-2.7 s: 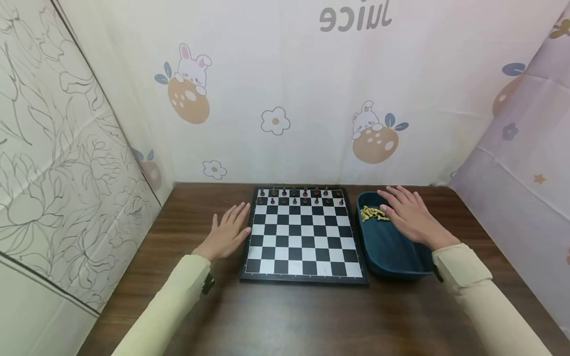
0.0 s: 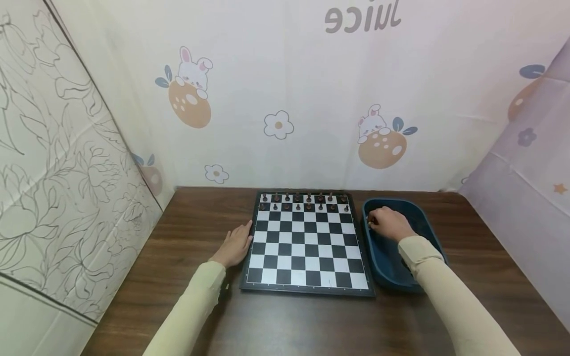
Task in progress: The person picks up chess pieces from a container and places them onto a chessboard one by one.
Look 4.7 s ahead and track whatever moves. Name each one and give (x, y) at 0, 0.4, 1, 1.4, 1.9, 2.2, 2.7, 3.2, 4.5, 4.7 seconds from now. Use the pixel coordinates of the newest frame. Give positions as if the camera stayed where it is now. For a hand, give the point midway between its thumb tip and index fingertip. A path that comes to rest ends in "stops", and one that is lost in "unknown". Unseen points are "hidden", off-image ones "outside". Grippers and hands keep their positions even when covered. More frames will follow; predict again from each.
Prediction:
gold chess bishop: hidden hidden (379, 224) (381, 223) (374, 227) (365, 231) (350, 243) (335, 262) (327, 277) (327, 277)
right hand: (380, 225) (382, 226) (387, 226) (389, 226) (385, 229) (376, 234) (360, 247) (343, 267) (342, 270) (349, 261)

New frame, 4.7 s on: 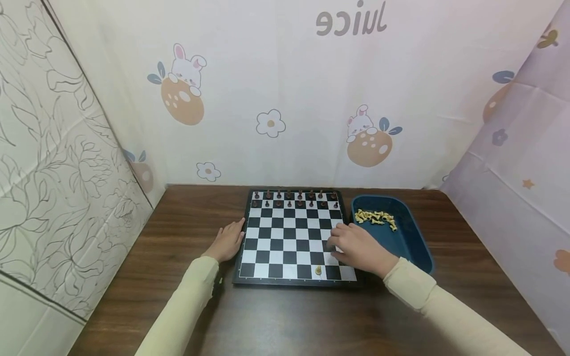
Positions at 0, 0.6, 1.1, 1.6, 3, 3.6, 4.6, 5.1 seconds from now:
tall gold chess king: hidden hidden hidden hidden hidden (382, 222) (374, 206) (343, 214)
right hand: (339, 254) (357, 226) (369, 217) (384, 215) (393, 220) (395, 220) (387, 206) (354, 213)

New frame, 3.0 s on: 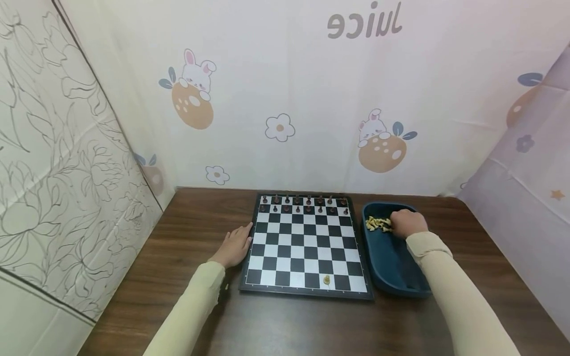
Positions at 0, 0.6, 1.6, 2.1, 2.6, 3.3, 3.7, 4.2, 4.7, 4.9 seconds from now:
tall gold chess king: hidden (394, 230) (386, 213) (353, 221) (328, 242) (314, 269) (312, 272) stops
right hand: (406, 229) (408, 229) (400, 214) (364, 221) (339, 243) (321, 268) (319, 271) stops

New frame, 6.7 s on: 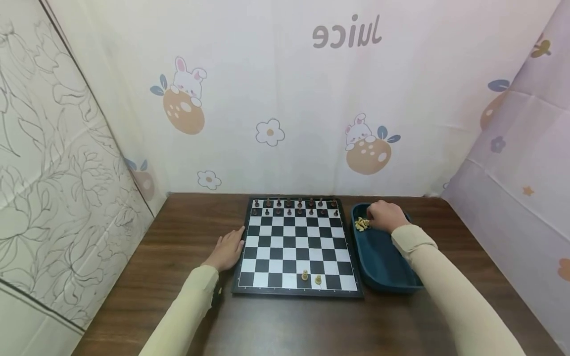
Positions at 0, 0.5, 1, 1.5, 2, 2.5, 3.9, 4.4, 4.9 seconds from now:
gold chess knight: hidden hidden hidden hidden hidden hidden (347, 245) (332, 272) (334, 280)
right hand: (379, 223) (377, 229) (374, 229) (371, 229) (370, 229) (373, 228) (361, 250) (346, 276) (346, 282)

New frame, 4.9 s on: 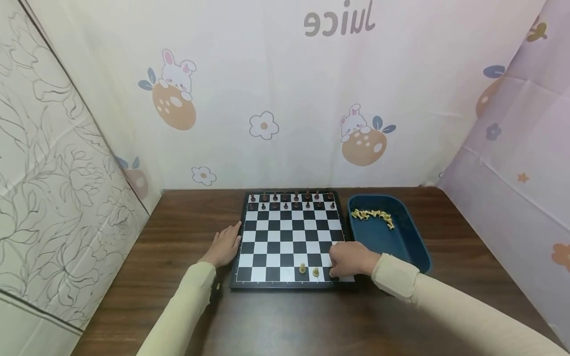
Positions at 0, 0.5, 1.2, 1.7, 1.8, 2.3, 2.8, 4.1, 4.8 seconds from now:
gold chess rook: hidden hidden hidden hidden hidden hidden hidden (357, 243) (345, 267)
right hand: (343, 275) (344, 268) (378, 222) (374, 221) (374, 221) (372, 220) (375, 222) (367, 244) (355, 270)

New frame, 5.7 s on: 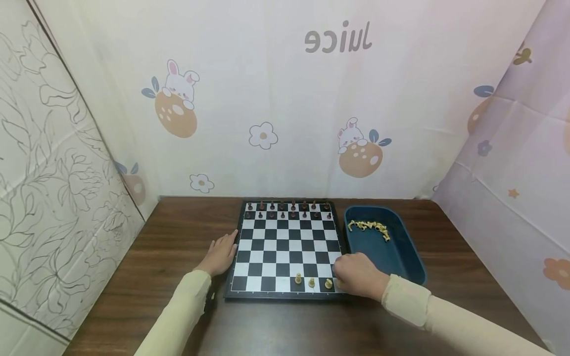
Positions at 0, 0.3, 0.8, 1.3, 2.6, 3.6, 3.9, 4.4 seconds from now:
small gold chess piece: hidden hidden hidden hidden hidden (378, 219) (374, 226) (353, 239)
right hand: (348, 280) (348, 281) (364, 242) (383, 221) (372, 226) (388, 224) (383, 227) (363, 240)

